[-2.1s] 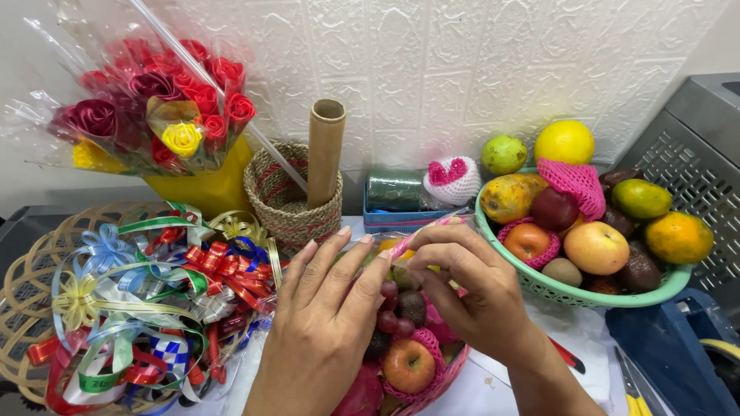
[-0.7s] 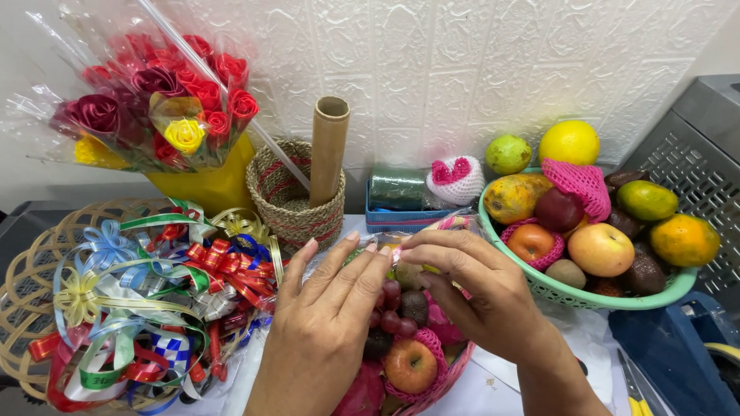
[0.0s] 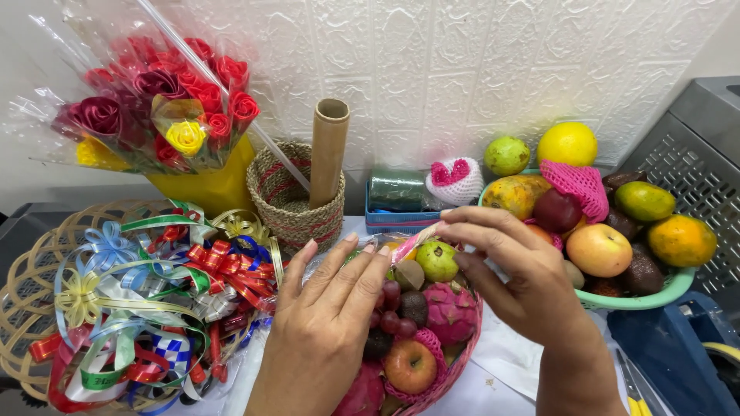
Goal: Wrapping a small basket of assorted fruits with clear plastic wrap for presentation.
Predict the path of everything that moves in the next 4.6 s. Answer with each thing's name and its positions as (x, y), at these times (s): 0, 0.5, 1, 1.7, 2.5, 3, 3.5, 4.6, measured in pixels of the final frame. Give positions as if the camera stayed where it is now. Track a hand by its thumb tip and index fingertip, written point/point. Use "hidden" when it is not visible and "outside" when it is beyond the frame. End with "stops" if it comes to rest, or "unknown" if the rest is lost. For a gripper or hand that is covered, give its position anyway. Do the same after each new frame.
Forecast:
clear plastic wrap sheet: (379, 243) (386, 241) (387, 241) (380, 243) (377, 244) (357, 267) (346, 265) (342, 275)
left hand: (369, 293)/(387, 256) (367, 291)/(387, 256) (366, 295)/(388, 258) (360, 294)/(382, 250) (361, 298)/(392, 257) (302, 335)/(302, 280) (260, 387)/(263, 329) (203, 353)/(220, 358)
right hand: (460, 256)/(441, 232) (469, 228)/(452, 203) (471, 216)/(470, 211) (474, 222)/(470, 220) (490, 229)/(479, 227) (487, 235)/(480, 232) (482, 237)/(477, 234) (488, 238)/(483, 237)

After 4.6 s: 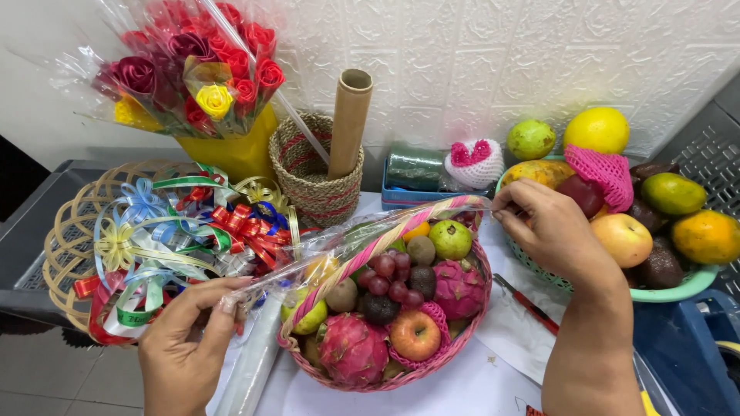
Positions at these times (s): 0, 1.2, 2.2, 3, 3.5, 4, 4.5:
left hand: (227, 296)/(242, 303) (244, 316)/(248, 308) (265, 317)/(264, 303) (264, 323)/(262, 303) (261, 325)/(265, 306) (264, 334)/(266, 307) (249, 338)/(252, 317)
right hand: (505, 216)/(500, 215) (505, 214)/(500, 213) (420, 218)/(411, 196) (436, 234)/(423, 233) (431, 263)/(419, 234) (425, 226)/(419, 220) (433, 227)/(416, 223)

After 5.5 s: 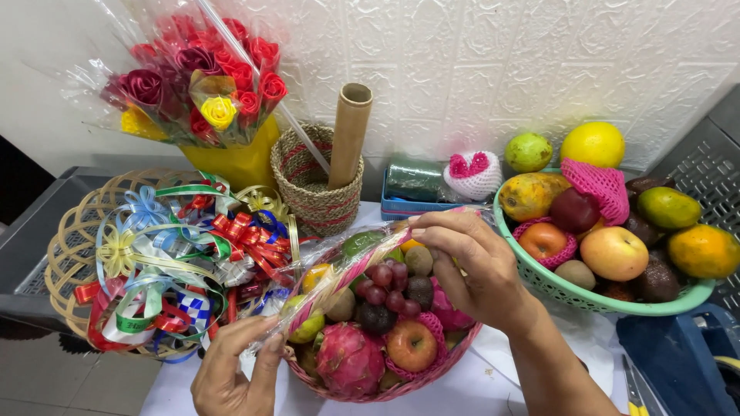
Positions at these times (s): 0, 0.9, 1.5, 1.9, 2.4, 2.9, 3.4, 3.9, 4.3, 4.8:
clear plastic wrap sheet: (349, 250) (346, 251) (353, 248) (360, 246) (365, 245) (364, 244) (367, 243) (365, 244) (377, 241) (370, 239)
left hand: (276, 332)/(271, 319) (264, 354)/(269, 305) (251, 333)/(261, 317) (256, 341)/(264, 311) (251, 337)/(257, 312) (233, 333)/(234, 318) (250, 330)/(251, 309) (357, 368)/(299, 292) (319, 300)/(323, 274) (324, 295)/(325, 271)
right hand: (436, 246)/(419, 236) (434, 249)/(416, 240) (455, 243)/(436, 236) (516, 203)/(503, 180) (478, 240)/(474, 213) (507, 226)/(502, 222) (517, 222)/(507, 212) (521, 212)/(518, 203) (497, 260)/(488, 247) (430, 287)/(410, 272)

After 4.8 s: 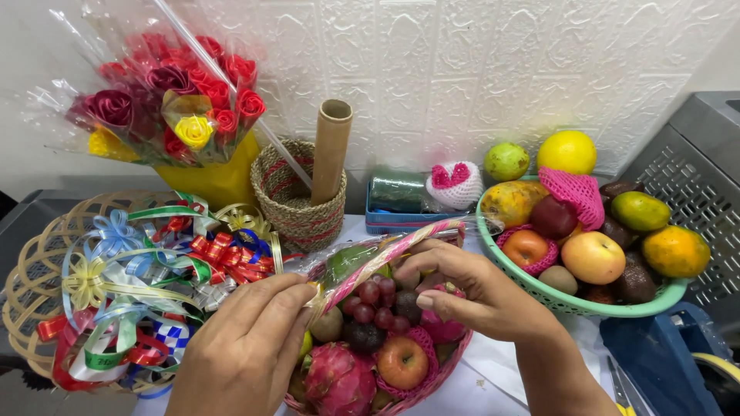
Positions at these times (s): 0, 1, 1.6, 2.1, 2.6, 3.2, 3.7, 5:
clear plastic wrap sheet: (356, 252) (362, 244) (374, 244) (387, 235) (429, 195) (461, 207) (456, 213) (438, 229)
left hand: (311, 312)/(311, 287) (309, 287)/(318, 264) (307, 281)/(307, 263) (296, 279)/(305, 262) (316, 143)/(322, 129) (362, 162)/(356, 163) (356, 178)/(350, 189) (350, 203)/(352, 206)
right hand: (419, 298)/(399, 283) (442, 259)/(435, 223) (474, 230)/(468, 216) (502, 214)/(506, 214) (585, 220)/(581, 208) (597, 250)/(590, 241) (607, 252)/(594, 250) (491, 304)/(521, 246)

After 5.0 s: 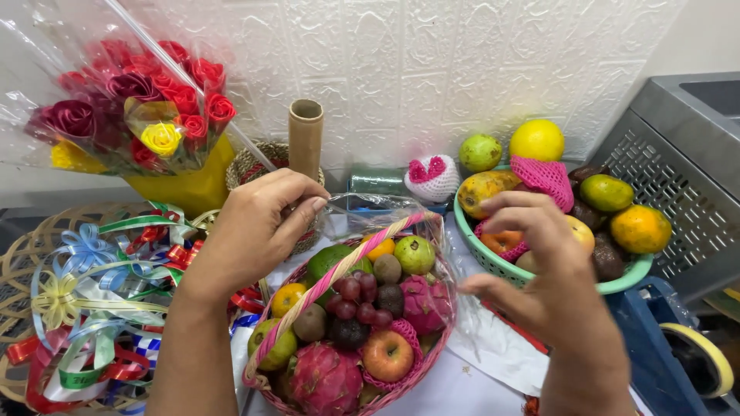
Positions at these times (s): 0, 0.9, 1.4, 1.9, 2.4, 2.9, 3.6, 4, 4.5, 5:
clear plastic wrap sheet: (410, 222) (398, 226) (412, 227) (441, 245) (445, 246) (448, 252) (443, 254) (446, 253) stops
left hand: (322, 201)/(325, 205) (319, 223)/(330, 195) (291, 246)/(290, 200) (416, 258)/(430, 242) (426, 233)/(429, 227) (425, 236)/(422, 226) (415, 249)/(414, 241) (425, 240)/(439, 238) (436, 272)/(432, 255) (428, 231)/(424, 223)
right hand: (463, 290)/(488, 233) (406, 242)/(425, 245) (432, 235)/(432, 249) (445, 228)/(440, 246) (452, 234)/(449, 249) (440, 220)/(428, 214) (438, 209)/(435, 209) (436, 211)/(435, 212) (440, 208)/(437, 208) (442, 210)/(436, 211)

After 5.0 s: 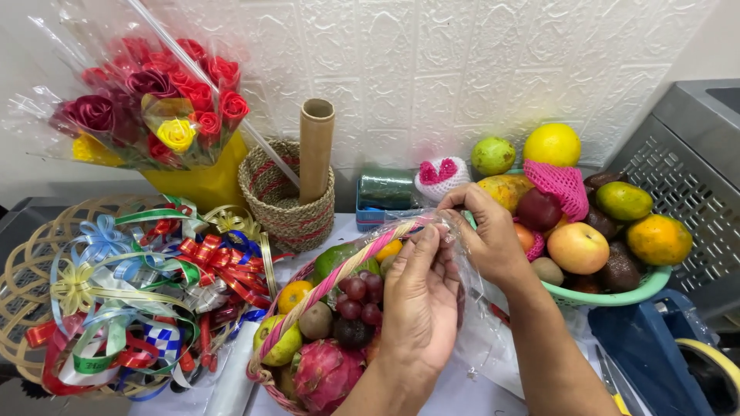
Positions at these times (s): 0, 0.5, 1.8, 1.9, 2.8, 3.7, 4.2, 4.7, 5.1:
clear plastic wrap sheet: (457, 254) (448, 255) (436, 259) (435, 259) (438, 256) (432, 265) stops
left hand: (433, 233)/(430, 225) (432, 245)/(429, 248) (405, 224)/(400, 225) (407, 224)/(394, 224) (396, 223)/(403, 221) (396, 212)/(406, 225) (399, 214)/(407, 229) (401, 231)/(410, 228) (404, 236)/(408, 229)
right hand: (449, 212)/(443, 213) (449, 209)/(444, 210) (452, 204)/(439, 190) (466, 199)/(457, 179) (434, 219)/(430, 215) (415, 218)/(412, 214) (418, 213)/(418, 205) (420, 208)/(413, 212) (432, 211)/(428, 216)

